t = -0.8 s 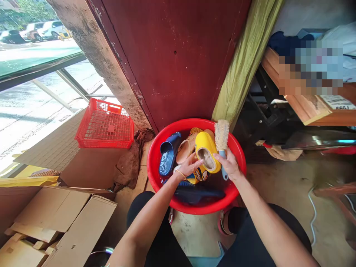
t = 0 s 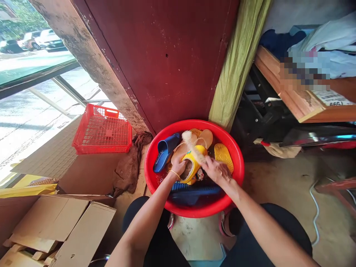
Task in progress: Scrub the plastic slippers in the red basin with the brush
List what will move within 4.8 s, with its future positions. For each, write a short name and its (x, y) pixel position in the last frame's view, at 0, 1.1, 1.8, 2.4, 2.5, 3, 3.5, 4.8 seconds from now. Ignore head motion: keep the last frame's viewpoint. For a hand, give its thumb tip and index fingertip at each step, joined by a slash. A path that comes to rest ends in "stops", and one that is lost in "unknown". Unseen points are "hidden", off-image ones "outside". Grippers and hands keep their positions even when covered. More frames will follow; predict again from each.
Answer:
scrub brush with blue handle: (195, 150) (208, 145) (200, 154) (190, 162) (185, 165) (191, 163) (190, 164) (199, 174)
yellow slipper with green dinosaur: hidden (191, 152) (179, 153) (180, 151) (179, 150) (172, 145) (185, 148) (184, 147)
right hand: (201, 162)/(206, 159) (210, 158)/(213, 159) (206, 168)/(205, 158) (198, 174)/(196, 163) (198, 174)/(195, 163) (203, 176)/(199, 170) (195, 171)/(191, 169) (208, 181)/(211, 188)

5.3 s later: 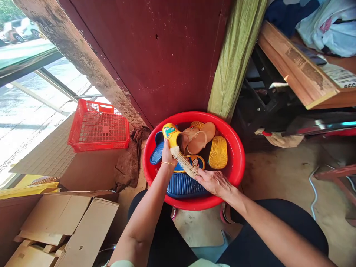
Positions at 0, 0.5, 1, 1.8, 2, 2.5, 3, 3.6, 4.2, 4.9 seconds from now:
scrub brush with blue handle: (185, 163) (183, 158) (221, 145) (221, 136) (219, 132) (207, 135) (199, 141) (200, 137) (212, 135) (207, 144)
yellow slipper with green dinosaur: (173, 139) (171, 142) (168, 147) (168, 148) (167, 151) stops
yellow slipper with teal insole: (218, 152) (218, 152) (218, 152) (206, 157) (191, 144) (175, 151) (184, 148) (186, 154) (196, 156) (188, 145)
left hand: (167, 137)/(175, 135) (163, 138)/(178, 138) (164, 142)/(165, 142) (185, 150)/(185, 145) (188, 147)/(195, 155) (186, 153)/(187, 142) (189, 160)/(188, 145) (184, 157)/(186, 147) (186, 158)/(188, 148) (182, 156)/(180, 143)
right hand: (196, 177)/(197, 172) (194, 170)/(194, 163) (219, 153)/(226, 147) (214, 152)/(219, 144) (210, 153)/(212, 143) (205, 155)/(208, 144) (206, 154)/(208, 151) (210, 150)/(208, 151) (214, 149)/(214, 150) (213, 151)/(214, 156)

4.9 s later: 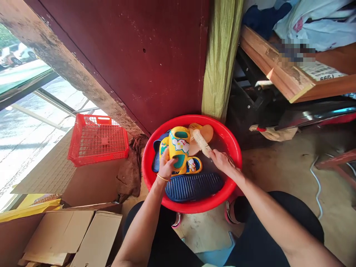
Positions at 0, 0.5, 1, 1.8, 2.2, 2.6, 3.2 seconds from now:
scrub brush with blue handle: (203, 145) (203, 154) (192, 151) (191, 160) (192, 159) (194, 155) (211, 142)
yellow slipper with teal insole: (179, 148) (189, 153) (187, 161) (177, 145) (182, 149) (184, 150) (171, 135)
left hand: (179, 158)/(176, 146) (187, 162)/(182, 151) (187, 161)/(187, 154) (171, 143)/(175, 142) (179, 149)/(179, 146) (181, 150)/(182, 148) (166, 147)/(157, 139)
right hand: (210, 151)/(211, 156) (205, 160)/(208, 162) (200, 162)/(203, 163) (202, 169)/(205, 171) (196, 170)/(201, 168) (199, 165)/(203, 164) (216, 153)/(219, 154)

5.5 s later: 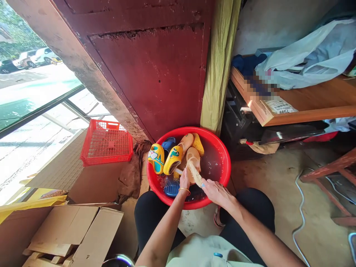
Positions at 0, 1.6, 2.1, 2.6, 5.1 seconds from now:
scrub brush with blue handle: (196, 176) (198, 179) (201, 154) (183, 175) (202, 158)
right hand: (203, 187)/(201, 181) (205, 194)/(201, 182) (201, 170)/(202, 161) (194, 189)/(192, 178) (202, 171)/(204, 166)

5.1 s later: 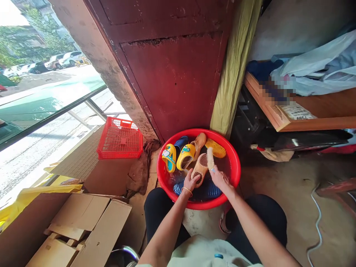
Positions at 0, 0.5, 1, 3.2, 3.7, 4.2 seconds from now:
scrub brush with blue handle: (211, 161) (196, 183) (213, 161) (194, 182) (216, 174) (227, 177)
right hand: (211, 173)/(213, 169) (202, 201)/(200, 189) (214, 173)/(215, 169) (205, 195)/(203, 182) (218, 191)/(216, 183) (228, 179)/(225, 186)

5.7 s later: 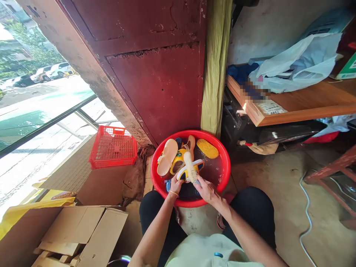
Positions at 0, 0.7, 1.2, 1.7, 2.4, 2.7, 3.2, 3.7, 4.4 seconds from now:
scrub brush with blue handle: (191, 170) (207, 168) (205, 167) (205, 185) (194, 192) (197, 189) (190, 184) (187, 179) (188, 183)
yellow and navy cartoon slipper: (189, 170) (191, 173) (187, 170) (187, 174) (180, 175) (181, 176) (180, 176) (181, 176) (179, 175)
left hand: (186, 179)/(185, 173) (185, 180)/(186, 173) (176, 168)/(178, 169) (169, 167)/(179, 172) (168, 167)/(181, 165) stops
right hand: (199, 182)/(197, 176) (208, 179)/(207, 173) (211, 180)/(209, 176) (218, 191)/(210, 185) (199, 197)/(194, 185) (207, 204)/(202, 195) (197, 197)/(192, 187) (192, 191)/(189, 182) (196, 196)/(191, 185)

